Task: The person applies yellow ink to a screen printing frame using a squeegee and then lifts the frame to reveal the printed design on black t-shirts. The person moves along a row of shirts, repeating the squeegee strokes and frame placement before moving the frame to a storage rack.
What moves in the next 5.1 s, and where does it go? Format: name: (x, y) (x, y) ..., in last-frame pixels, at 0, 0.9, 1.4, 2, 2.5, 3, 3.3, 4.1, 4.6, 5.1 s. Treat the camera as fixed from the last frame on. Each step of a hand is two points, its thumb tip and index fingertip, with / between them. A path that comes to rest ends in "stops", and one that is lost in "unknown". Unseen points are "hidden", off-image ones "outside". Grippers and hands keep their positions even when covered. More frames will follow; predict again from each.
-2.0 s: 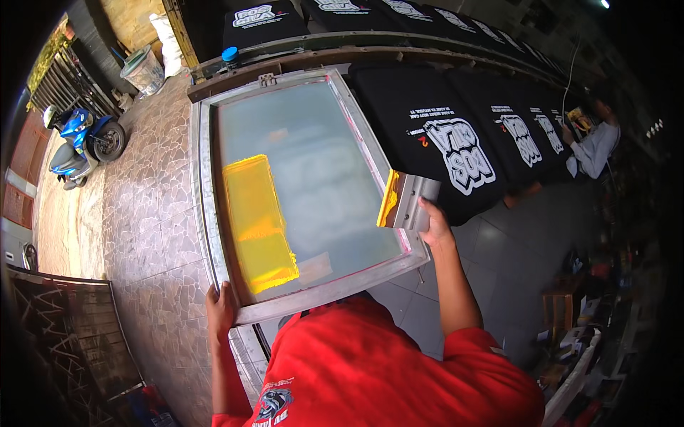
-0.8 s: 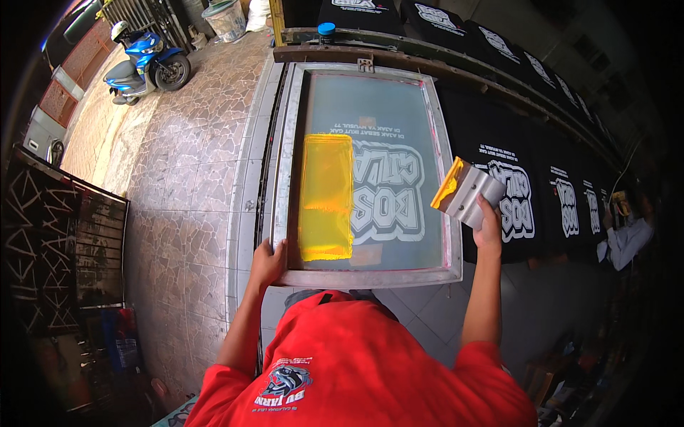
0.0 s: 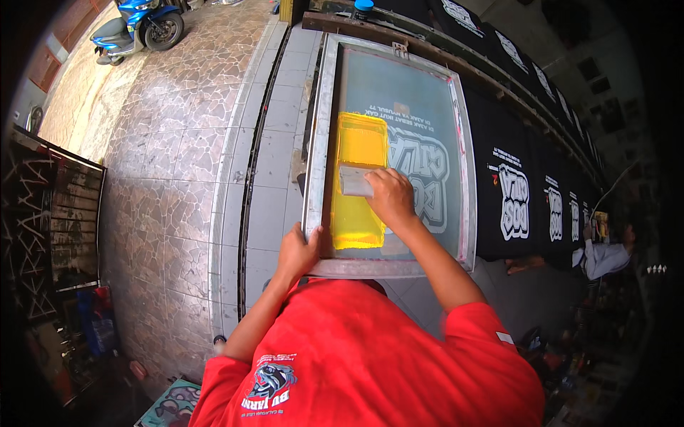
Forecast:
aluminum screen printing frame: (393, 155) (399, 163) (409, 168) (224, 132) (121, 87) outside outside outside outside outside
metal-handled squeegee: (360, 179) (390, 173) (487, 206) (334, 194) (181, 106) (255, 9) outside outside outside outside
left hand: (319, 228)/(305, 235) (319, 223)/(305, 231) (309, 221)/(301, 233) (141, 267)/(144, 264) (88, 194)/(90, 193) (151, 29)/(151, 31) outside outside outside outside
right hand: (373, 184)/(374, 177) (400, 185)/(401, 173) (498, 209)/(490, 202) (356, 197)/(348, 181) (191, 105)/(193, 102) (262, 8)/(269, 8) outside outside outside outside

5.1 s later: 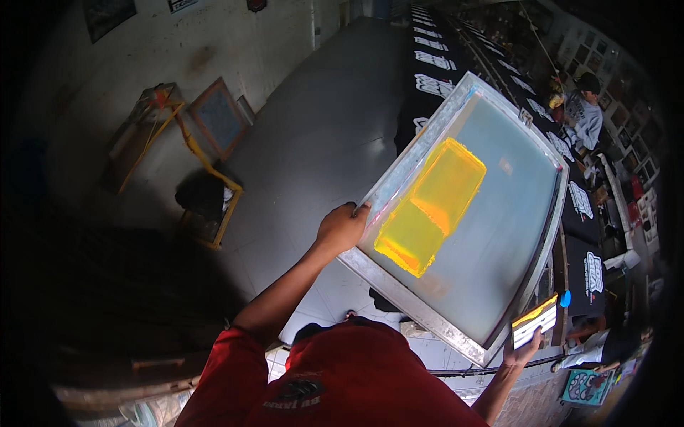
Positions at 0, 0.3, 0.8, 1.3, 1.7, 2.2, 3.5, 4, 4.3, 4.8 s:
aluminum screen printing frame: (470, 208) (461, 195) (464, 192) (483, 226) (490, 235) (490, 243) (488, 241) stops
metal-handled squeegee: (534, 320) (515, 325) (474, 336) (462, 345) (475, 344) (469, 350) (497, 210) (496, 208) (481, 211) (492, 240)
left hand: (367, 204)/(356, 215) (366, 172)/(357, 187) (391, 155)/(381, 167) (421, 167)/(406, 175) (433, 177)/(418, 183) (430, 185)/(417, 191) (430, 197)/(419, 201) (430, 197)/(420, 201) (429, 197)/(418, 200) (436, 196)/(423, 201)
right hand: (541, 329)/(537, 313) (518, 334)/(516, 318) (489, 346)/(493, 337) (460, 353)/(463, 348) (474, 352)/(475, 345) (468, 360)/(470, 353) (496, 217)/(499, 218) (495, 216)/(497, 215) (483, 219)/(484, 219) (498, 243)/(493, 245)

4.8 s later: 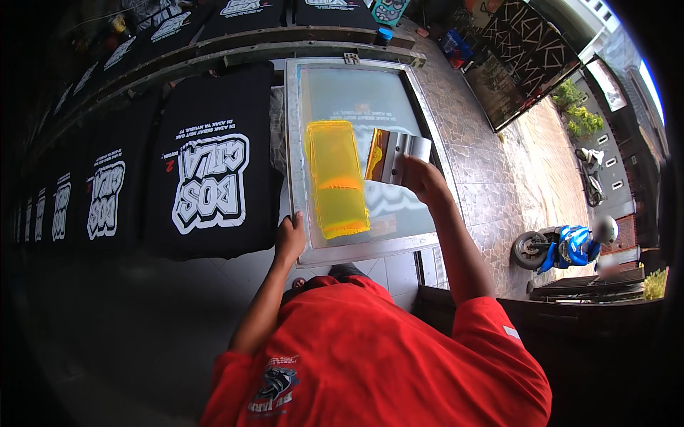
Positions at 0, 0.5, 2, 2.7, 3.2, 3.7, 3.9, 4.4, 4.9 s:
aluminum screen printing frame: (363, 155) (360, 151) (184, 172) (184, 167) (192, 167) (187, 171) stops
metal-handled squeegee: (397, 158) (465, 178) (271, 193) (255, 178) (158, 146) (158, 201) (158, 166) (165, 210) (175, 131)
left hand: (299, 212)/(296, 226) (281, 210)/(278, 228) (135, 231)/(142, 241) (150, 233)/(152, 245) (150, 230)/(153, 241) (152, 233)/(156, 243) (151, 231)/(154, 241) (152, 236)/(154, 246) (152, 230)/(156, 241)
right hand: (407, 154)/(401, 158) (478, 183)/(469, 180) (285, 189)/(275, 200) (255, 178)/(262, 171) (164, 148)/(165, 144) (167, 200)/(165, 195) (164, 173)/(164, 167) (169, 215)/(166, 206) (171, 136)/(185, 128)

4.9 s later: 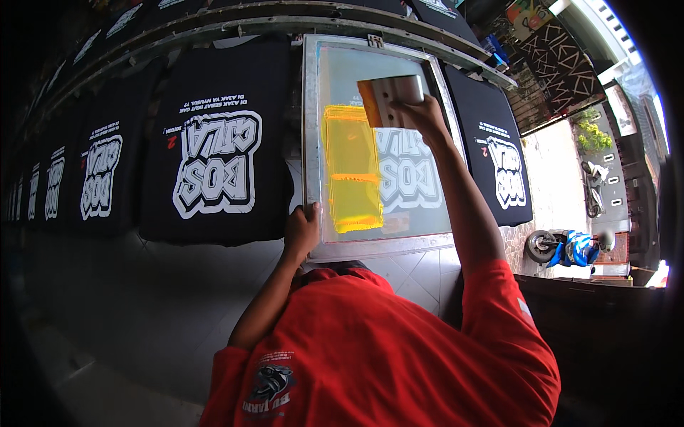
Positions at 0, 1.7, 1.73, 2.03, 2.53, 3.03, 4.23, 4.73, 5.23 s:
aluminum screen printing frame: (379, 144) (179, 163) (181, 163) (183, 149) (193, 147) (202, 143) (188, 144) stops
metal-handled squeegee: (391, 101) (263, 187) (265, 186) (277, 168) (284, 158) (161, 116) (164, 185) (184, 116) (310, 147)
left hand: (317, 205)/(308, 217) (116, 223)/(124, 227) (117, 221)/(126, 227) (127, 211)/(132, 222) (145, 213)/(147, 223) (146, 211)/(150, 222) (150, 213)/(153, 223) (149, 208)/(153, 219) (134, 203)/(138, 218)
right hand: (395, 107)/(399, 102) (277, 186)/(266, 196) (281, 184)/(268, 196) (295, 174)/(283, 191) (292, 160)/(293, 153) (166, 120)/(170, 112) (171, 192)/(165, 182) (177, 120)/(197, 112) (325, 150)/(322, 147)

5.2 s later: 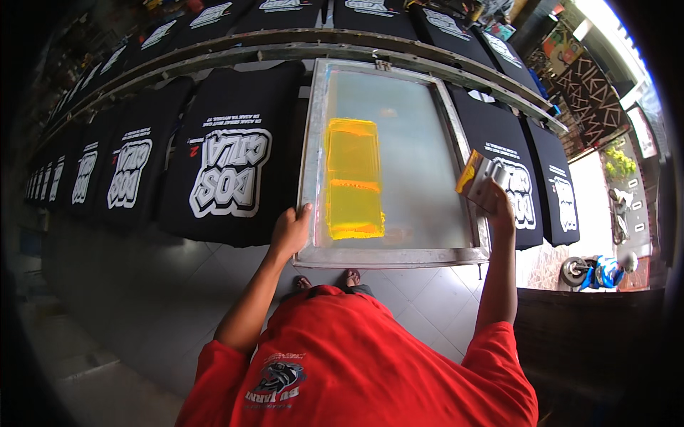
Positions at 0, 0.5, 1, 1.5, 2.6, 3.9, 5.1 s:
aluminum screen printing frame: (390, 160) (282, 171) (200, 174) (202, 161) (217, 167) (203, 158) (189, 163)
metal-handled squeegee: (481, 178) (413, 202) (267, 198) (280, 176) (231, 189) (185, 155) (289, 173)
left hand: (310, 207)/(301, 223) (202, 220)/(207, 226) (140, 219)/(148, 222) (152, 209)/(156, 217) (137, 217)/(141, 224) (166, 209)/(172, 223) (138, 207)/(141, 220)
right hand: (495, 182)/(488, 180) (426, 207)/(423, 217) (277, 197)/(272, 201) (290, 177)/(285, 179) (234, 198)/(244, 189) (193, 157)/(192, 151) (298, 177)/(293, 176)

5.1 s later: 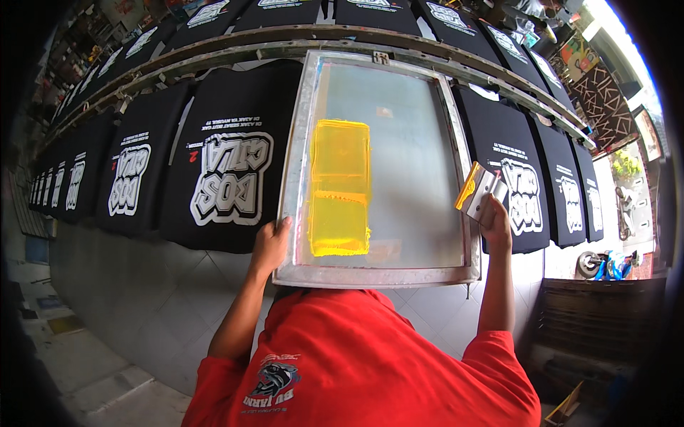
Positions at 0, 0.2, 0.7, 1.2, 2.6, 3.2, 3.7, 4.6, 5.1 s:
aluminum screen printing frame: (379, 169) (321, 167) (205, 171) (211, 163) (210, 158) (205, 158) (211, 161) (213, 161) (197, 165)
metal-handled squeegee: (480, 191) (436, 196) (261, 196) (297, 183) (194, 148) (194, 135) (179, 178) (182, 183) (284, 178)
left hand: (287, 218)/(284, 235) (213, 223)/(220, 228) (129, 223)/(136, 226) (149, 212)/(155, 222) (170, 211)/(174, 225) (167, 210)/(172, 223) (170, 208)/(174, 221) (168, 206)/(173, 219) (153, 204)/(158, 221)
right hand: (491, 196)/(484, 194) (449, 201)/(440, 199) (269, 197)/(272, 190) (306, 187)/(304, 185) (200, 151)/(202, 144) (201, 137)/(201, 131) (185, 186)/(190, 175) (177, 187)/(194, 179) (296, 188)/(289, 186)

